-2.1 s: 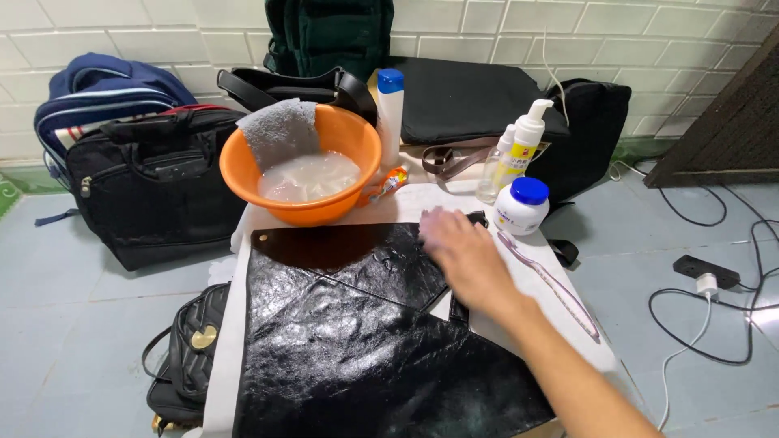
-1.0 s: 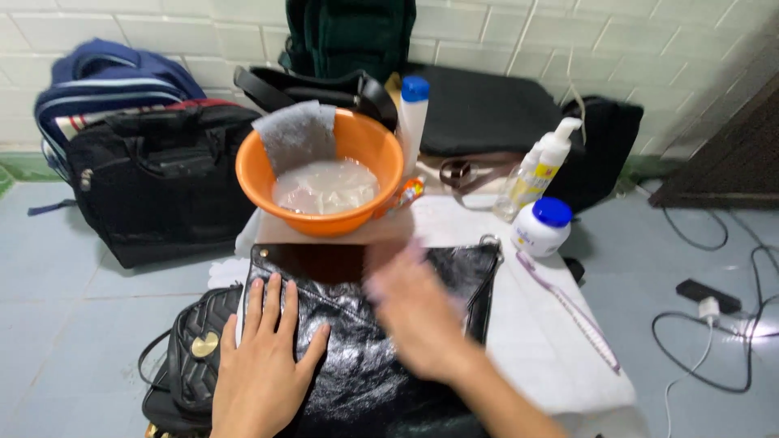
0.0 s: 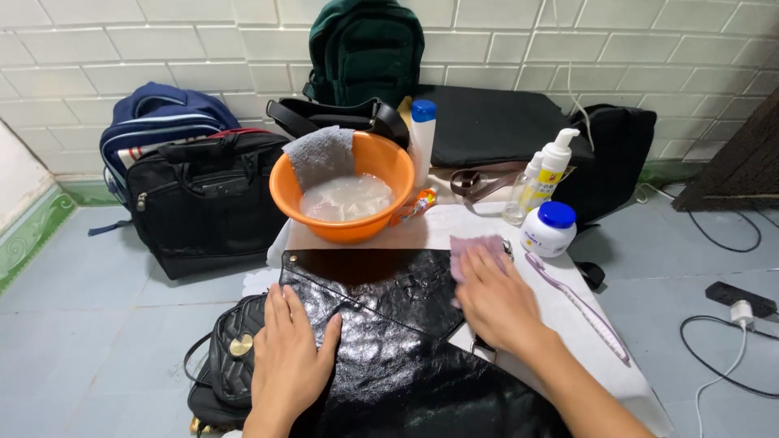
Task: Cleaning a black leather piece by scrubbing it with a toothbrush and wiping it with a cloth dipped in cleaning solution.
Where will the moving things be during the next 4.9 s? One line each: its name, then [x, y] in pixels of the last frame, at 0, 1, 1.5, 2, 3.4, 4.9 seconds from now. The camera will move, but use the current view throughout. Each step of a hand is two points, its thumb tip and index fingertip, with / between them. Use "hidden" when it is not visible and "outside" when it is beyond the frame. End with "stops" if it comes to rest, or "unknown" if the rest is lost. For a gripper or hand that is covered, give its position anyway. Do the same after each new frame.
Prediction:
pink cloth: [477, 259] [429, 318] [379, 277] [326, 272] [375, 366] [418, 302]
left hand: [337, 320]/[286, 293] [323, 317]/[278, 294] [324, 319]/[282, 296] [323, 324]/[283, 302] [286, 308]/[274, 282] [347, 318]/[308, 286]
right hand: [456, 293]/[461, 257] [421, 354]/[406, 322] [358, 309]/[361, 283] [316, 302]/[303, 264] [366, 423]/[353, 371] [407, 336]/[401, 306]

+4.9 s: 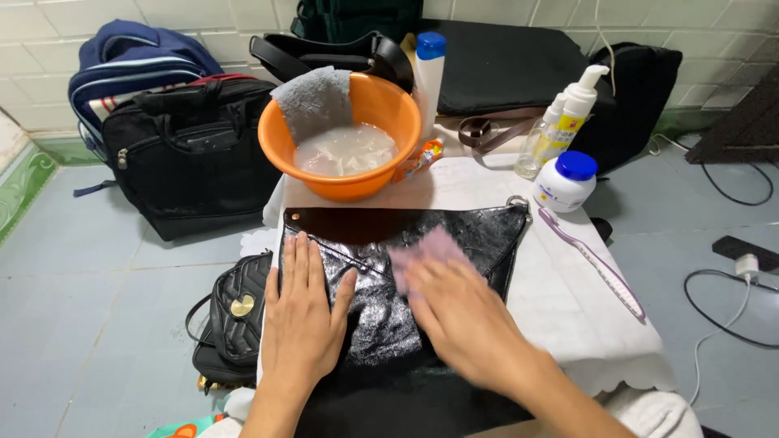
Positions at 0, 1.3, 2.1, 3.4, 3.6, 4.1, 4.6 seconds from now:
pink cloth: [430, 262] [454, 269] [503, 228] [364, 229] [328, 232] [378, 294] [460, 326]
left hand: [352, 279]/[308, 244] [355, 286]/[302, 255] [355, 285]/[300, 254] [255, 275]/[269, 247] [226, 281]/[257, 242] [235, 281]/[267, 243] [272, 271]/[259, 250]
right hand: [418, 297]/[410, 265] [461, 301]/[438, 272] [496, 261]/[482, 232] [355, 264]/[341, 233] [312, 270]/[296, 241] [376, 347]/[350, 310] [461, 391]/[427, 346]

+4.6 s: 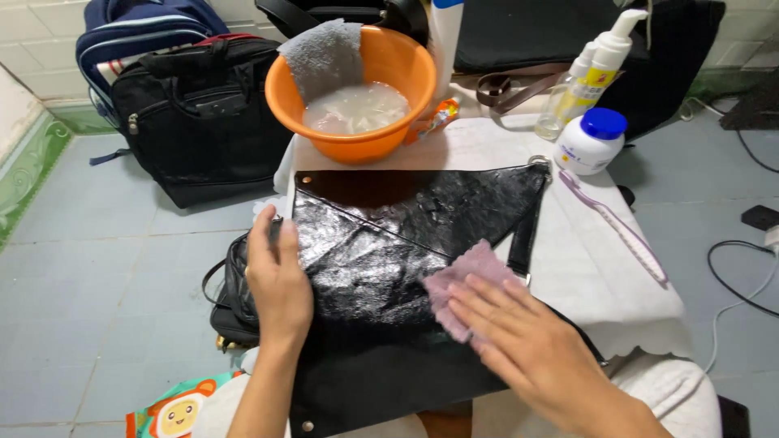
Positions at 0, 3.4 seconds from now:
black leather piece: [411, 288] [482, 246]
pink cloth: [472, 290] [528, 271]
purple and white toothbrush: [615, 225] [539, 158]
right hand: [472, 348]/[440, 305] [542, 181]/[552, 168]

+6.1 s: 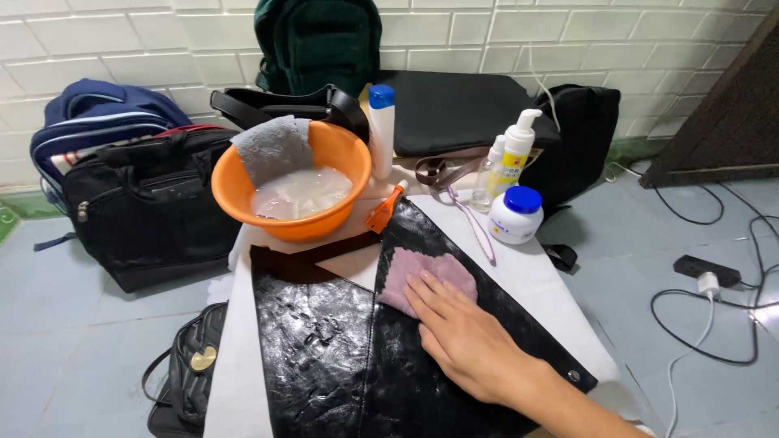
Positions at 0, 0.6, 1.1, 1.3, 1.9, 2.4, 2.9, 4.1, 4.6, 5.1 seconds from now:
black leather piece: [389, 353] [358, 291] [359, 324] [370, 309] [370, 307] [383, 331] [412, 324] [426, 328] [407, 311] [357, 279]
pink cloth: [426, 283] [420, 228] [423, 299] [452, 353] [424, 223] [495, 353] [430, 243] [437, 261] [487, 359] [423, 307]
left hand: [416, 424]/[415, 407] [388, 358]/[376, 329] [386, 349]/[374, 337] [383, 349]/[376, 327] [389, 351]/[376, 326] [394, 341]/[374, 321] [398, 347]/[374, 324] [392, 341]/[371, 325] [367, 326]/[365, 294] [357, 320]/[362, 281]
right hand: [427, 336]/[410, 291] [388, 252]/[397, 217] [396, 348]/[394, 298] [421, 406]/[420, 355] [386, 250]/[401, 214] [462, 425]/[459, 348] [402, 281]/[415, 240] [403, 303]/[417, 259] [443, 421]/[447, 352] [373, 359]/[387, 290]

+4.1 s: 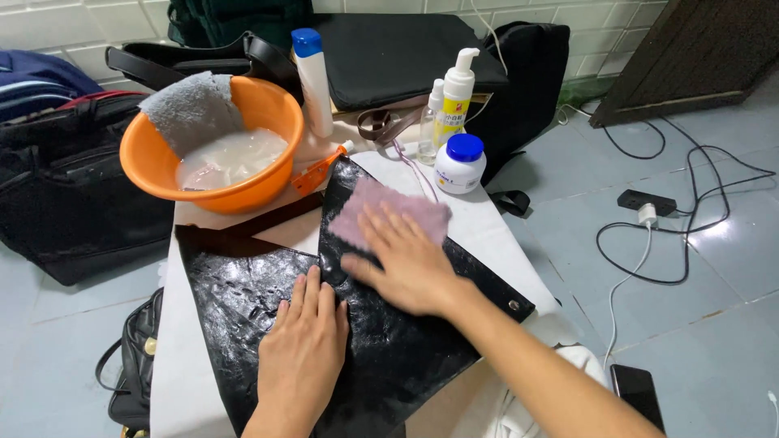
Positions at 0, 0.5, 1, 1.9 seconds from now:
black leather piece: [338, 304] [330, 299] [326, 284] [329, 288]
pink cloth: [389, 219] [440, 312] [367, 266] [383, 323]
left hand: [344, 308]/[321, 295] [314, 297]/[310, 263] [304, 291]/[306, 250] [305, 288]/[307, 255]
right hand: [351, 268]/[366, 220] [398, 381]/[400, 312] [321, 330]/[333, 257] [354, 380]/[363, 305]

